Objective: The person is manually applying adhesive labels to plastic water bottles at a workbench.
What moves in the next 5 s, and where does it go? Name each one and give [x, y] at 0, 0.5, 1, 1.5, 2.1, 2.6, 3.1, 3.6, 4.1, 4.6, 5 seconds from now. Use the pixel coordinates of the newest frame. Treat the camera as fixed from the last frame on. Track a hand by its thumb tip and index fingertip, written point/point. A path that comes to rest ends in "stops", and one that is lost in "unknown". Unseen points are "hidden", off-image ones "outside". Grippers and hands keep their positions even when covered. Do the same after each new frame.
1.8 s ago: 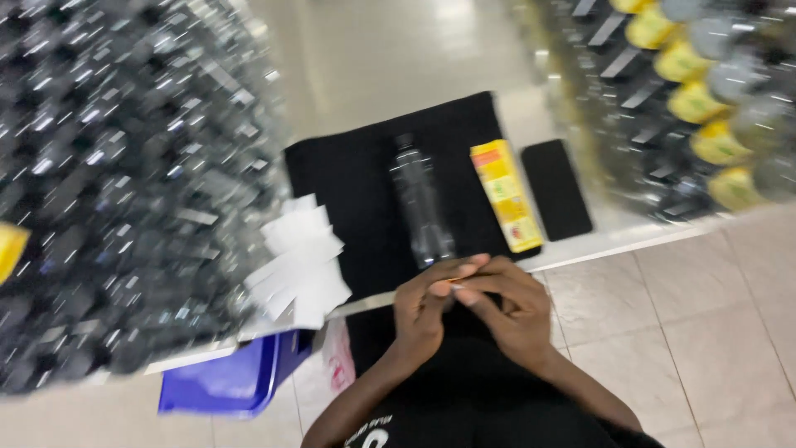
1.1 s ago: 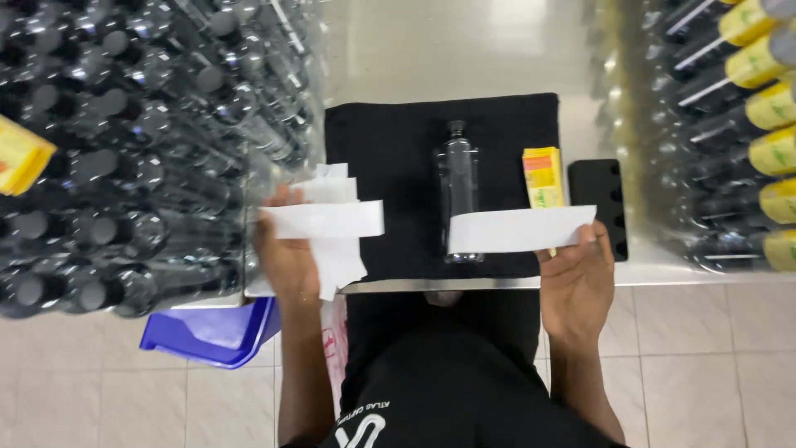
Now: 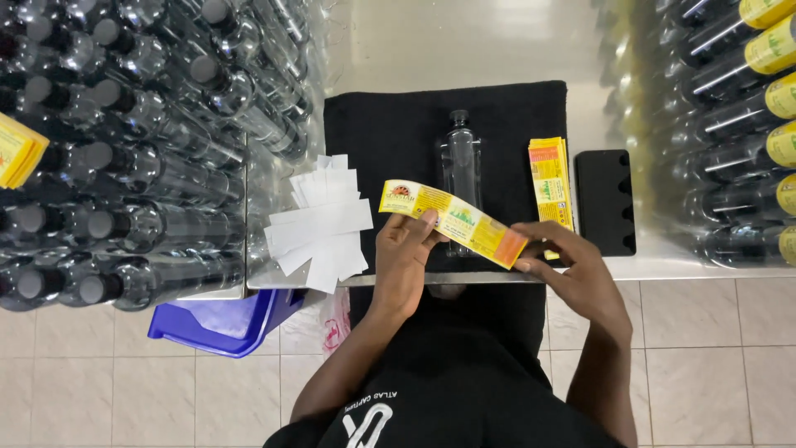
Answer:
clear plastic bottle with black cap: [461, 182] [461, 182] [461, 182] [461, 182] [461, 182] [461, 182] [461, 182] [461, 182] [461, 182] [492, 181] [527, 188]
yellow adhesive label: [453, 220] [473, 211] [470, 169] [470, 169] [472, 170] [472, 171] [473, 170] [473, 171] [467, 168] [489, 193] [524, 211]
left hand: [434, 215]/[432, 201] [449, 211]/[447, 205] [447, 168]/[438, 155] [447, 162]/[437, 146] [447, 166]/[437, 147] [449, 167]/[438, 147] [450, 168]/[438, 146] [450, 167]/[438, 146] [452, 166]/[437, 146] [484, 189]/[468, 149] [480, 219]/[441, 186]
right hand: [513, 269]/[514, 235] [502, 208]/[503, 216] [490, 168]/[496, 165] [491, 167]/[496, 161] [493, 167]/[499, 167] [496, 168]/[501, 168] [496, 166]/[500, 167] [496, 169]/[502, 168] [479, 170]/[489, 166] [477, 230]/[467, 201] [482, 241]/[499, 200]

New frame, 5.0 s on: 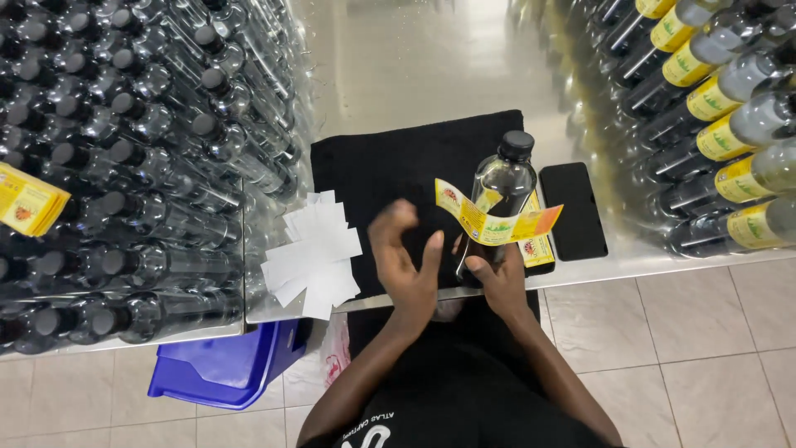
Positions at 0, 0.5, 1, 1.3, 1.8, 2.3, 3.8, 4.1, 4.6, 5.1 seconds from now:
clear plastic bottle with black cap: [496, 208] [453, 242] [444, 244] [453, 235] [452, 235] [448, 234] [460, 231] [457, 234] [476, 227] [527, 162]
yellow adhesive label: [495, 228] [466, 264] [457, 263] [461, 245] [454, 241] [453, 238] [460, 234] [463, 242] [476, 237] [522, 177]
left hand: [448, 234]/[411, 209] [429, 229]/[446, 210] [394, 225]/[459, 194] [473, 254]/[428, 177] [487, 259]/[470, 205] [454, 227]/[464, 196] [493, 242]/[475, 210] [480, 223]/[468, 207] [491, 246]/[477, 211] [506, 251]/[467, 180]
right hand: [460, 259]/[473, 221] [438, 279]/[480, 237] [436, 287]/[476, 245] [446, 291]/[455, 266] [458, 277]/[446, 254] [451, 279]/[458, 260] [454, 279]/[488, 254] [454, 278]/[491, 251] [463, 276]/[496, 247] [497, 179]/[534, 150]

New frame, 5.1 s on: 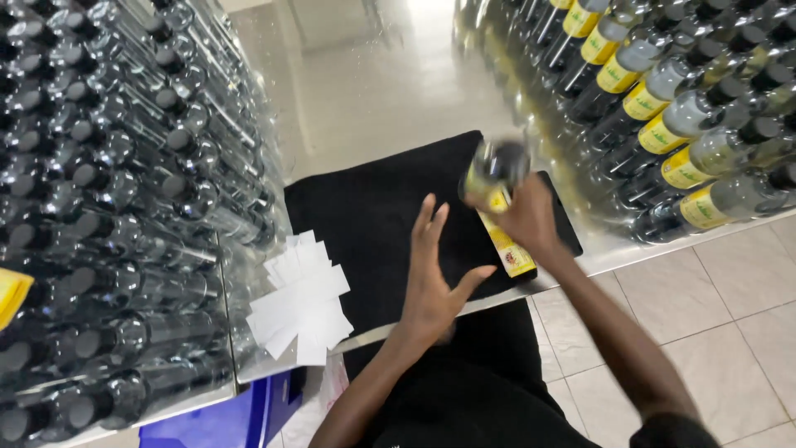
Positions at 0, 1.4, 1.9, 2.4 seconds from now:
clear plastic bottle with black cap: [494, 180] outside hidden hidden
yellow adhesive label: [491, 195] outside hidden hidden
left hand: [489, 269]/[441, 206] [347, 292]/[341, 290] [352, 293]/[348, 286] [360, 352]/[370, 352]
right hand: [469, 200]/[498, 169] outside [393, 68]/[402, 34] [216, 252]/[237, 192]

